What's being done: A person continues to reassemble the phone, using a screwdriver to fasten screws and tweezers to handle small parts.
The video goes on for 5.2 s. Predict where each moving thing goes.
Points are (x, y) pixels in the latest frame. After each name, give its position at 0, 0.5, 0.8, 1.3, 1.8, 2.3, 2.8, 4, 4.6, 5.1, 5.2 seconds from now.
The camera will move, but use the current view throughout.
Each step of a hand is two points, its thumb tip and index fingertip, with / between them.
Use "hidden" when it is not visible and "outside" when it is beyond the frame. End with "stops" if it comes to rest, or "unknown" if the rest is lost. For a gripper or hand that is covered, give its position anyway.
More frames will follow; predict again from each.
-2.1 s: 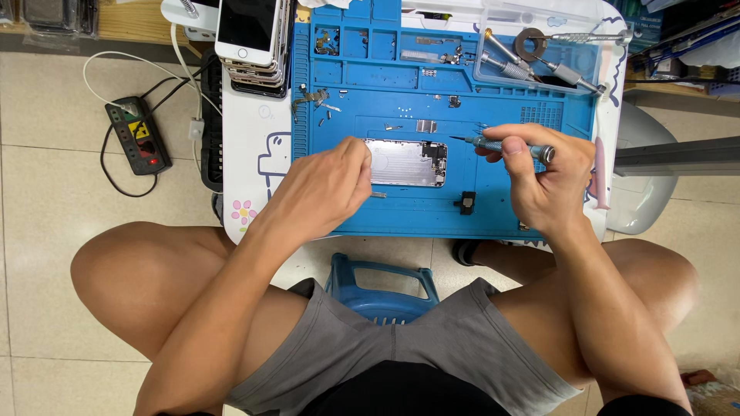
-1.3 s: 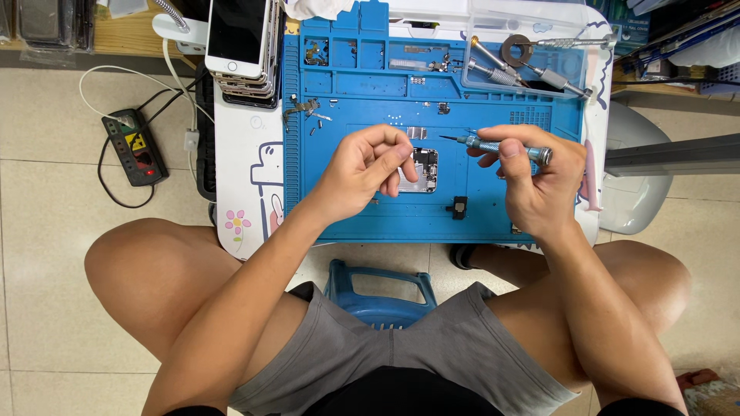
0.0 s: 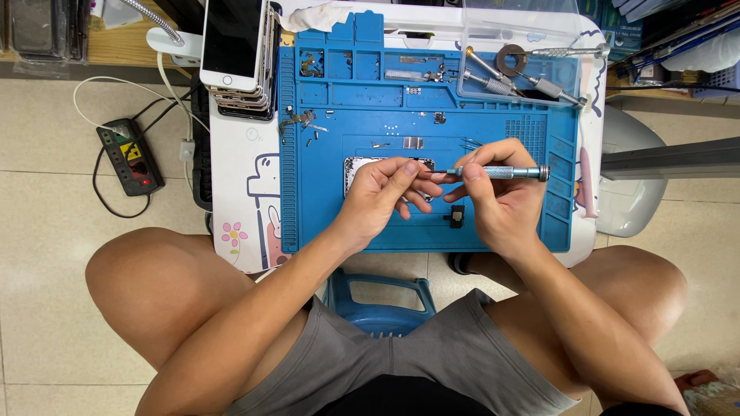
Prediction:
blue metal precision screwdriver: (491, 172) (484, 173) (483, 172) (485, 179) (465, 197) (459, 198) (457, 199) (454, 200) stops
left hand: (416, 163)/(433, 174) (415, 162)/(431, 172) (414, 162)/(433, 167) (415, 199)/(413, 195) (420, 201)/(415, 198) (416, 205)/(414, 198) stops
right hand: (468, 164)/(473, 167) (458, 167)/(464, 167) (457, 167)/(464, 167) (460, 170)/(459, 173) (440, 189)/(441, 196) (440, 191)/(440, 198) (437, 195)/(438, 199) stops

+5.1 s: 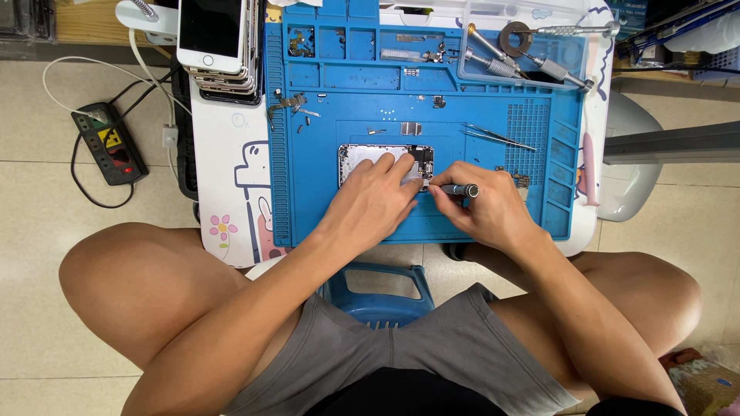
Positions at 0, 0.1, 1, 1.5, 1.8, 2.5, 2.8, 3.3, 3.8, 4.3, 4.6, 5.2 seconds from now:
blue metal precision screwdriver: (453, 188) (453, 189) (447, 190) (442, 187) (443, 186) (441, 186) (440, 186) (438, 186) hidden hidden hidden hidden
right hand: (435, 185)/(434, 188) (436, 186)/(435, 188) (435, 189)/(436, 173) (447, 183)/(439, 175) (441, 186)/(443, 179) (444, 184)/(450, 194) (441, 188)/(448, 196) (441, 185)/(447, 188) (440, 186)/(449, 200) (437, 187)/(444, 181) (442, 187)/(444, 185) (437, 188)/(440, 187)

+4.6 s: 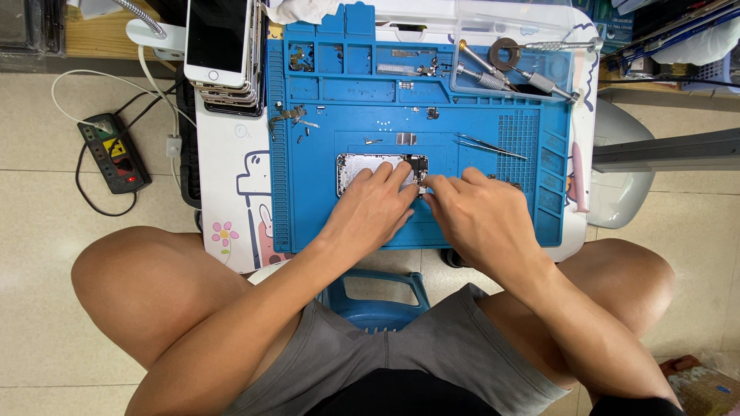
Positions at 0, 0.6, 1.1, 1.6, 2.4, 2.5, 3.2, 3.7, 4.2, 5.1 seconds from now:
blue metal precision screwdriver: hidden hidden hidden (427, 193) (437, 194) (456, 192) (483, 193) (511, 177) (548, 171) (524, 174)
left hand: (407, 209)/(408, 194) (407, 209)/(407, 194) (409, 206)/(407, 192) (408, 207)/(408, 187) (410, 205)/(409, 187) (411, 204)/(409, 187) (417, 199)/(417, 185) (400, 190)/(412, 187) (408, 215)/(403, 219) (407, 210)/(405, 218)
right hand: (436, 194)/(438, 192) (431, 194)/(434, 194) (428, 192)/(437, 197) (429, 191)/(438, 197) (435, 193)/(436, 187) (450, 190)/(446, 180) (482, 195)/(472, 187) (496, 183)/(512, 171) (554, 158)/(525, 158) (528, 165)/(491, 165)

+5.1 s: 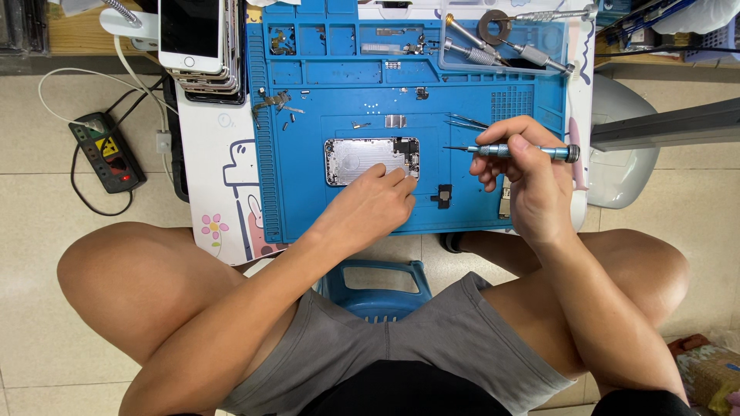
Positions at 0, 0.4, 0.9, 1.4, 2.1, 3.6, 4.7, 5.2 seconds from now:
blue metal precision screwdriver: (513, 151) (513, 150) (516, 154) (483, 166) (475, 168) (479, 166) (455, 159) (450, 161)
left hand: (399, 195)/(396, 204) (409, 194)/(406, 192) (394, 146)/(398, 153) (396, 153)/(407, 159) (400, 157)/(413, 160) (408, 157)/(419, 161) (407, 185)/(404, 174) (406, 185)/(402, 181)
right hand: (517, 141)/(480, 143) (518, 139)/(480, 142) (490, 147)/(482, 141) (445, 169)/(455, 159) (436, 169)/(449, 162) (440, 168)/(449, 163) (431, 152)/(433, 158) (426, 155)/(431, 161)

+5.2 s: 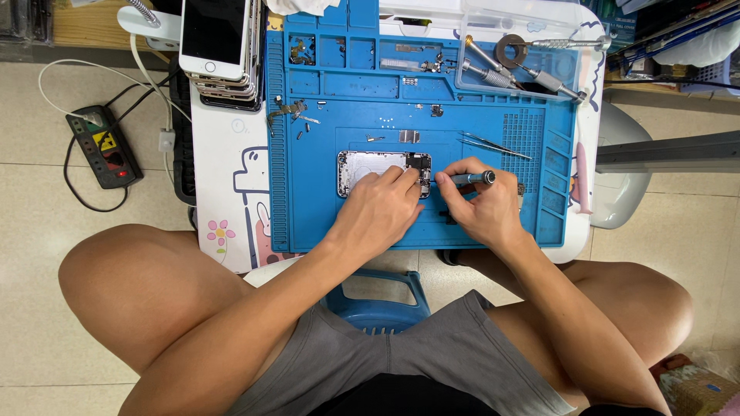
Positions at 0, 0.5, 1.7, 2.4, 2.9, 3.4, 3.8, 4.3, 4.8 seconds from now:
blue metal precision screwdriver: (464, 179) (461, 178) (450, 175) (451, 166) (452, 147) (442, 176) stops
right hand: (440, 172)/(444, 178) (439, 171)/(442, 177) (447, 168)/(448, 161) (443, 151)/(447, 148) (433, 138)/(437, 131) (435, 175)/(440, 171) (438, 180)/(448, 180) (450, 181)/(452, 178) (443, 180)/(447, 178)

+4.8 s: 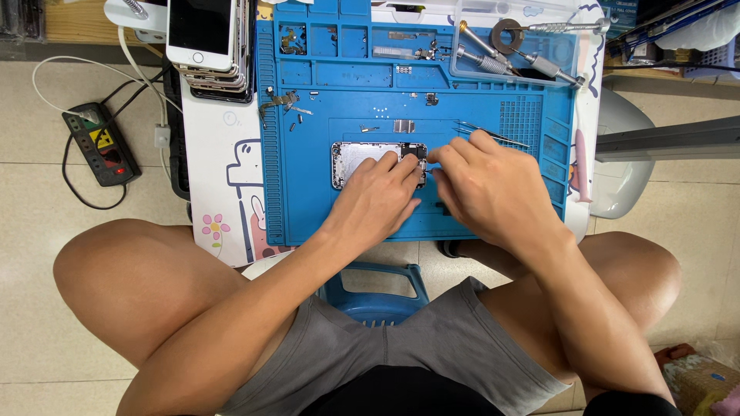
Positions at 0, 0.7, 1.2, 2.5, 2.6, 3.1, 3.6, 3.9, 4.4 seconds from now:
right hand: (438, 169)/(442, 167) (446, 160)/(446, 156) (444, 156)/(444, 152) (445, 173)/(434, 161) (445, 173)/(434, 165) (425, 152)/(436, 152) (439, 155)/(437, 150) (438, 158)/(437, 151) (436, 158)/(437, 156)

